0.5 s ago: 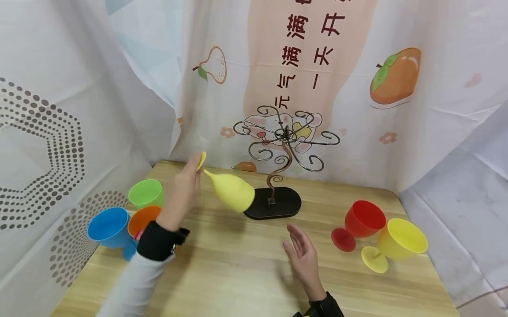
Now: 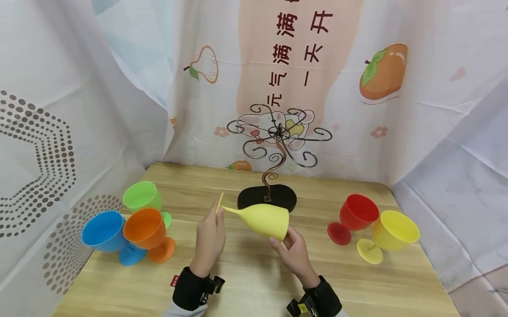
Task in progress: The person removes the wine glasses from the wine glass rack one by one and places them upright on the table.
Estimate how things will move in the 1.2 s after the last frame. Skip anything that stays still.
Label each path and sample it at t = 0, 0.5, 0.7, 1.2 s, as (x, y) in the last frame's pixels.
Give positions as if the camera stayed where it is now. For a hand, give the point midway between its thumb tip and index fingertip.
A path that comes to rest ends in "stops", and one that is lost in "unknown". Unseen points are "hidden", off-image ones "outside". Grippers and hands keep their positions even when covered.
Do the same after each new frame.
yellow plastic champagne flute: (260, 219) (282, 231) (314, 223) (368, 240)
left hand: (226, 203) (248, 222) (257, 226) (249, 234)
right hand: (275, 231) (288, 240) (316, 241) (373, 259)

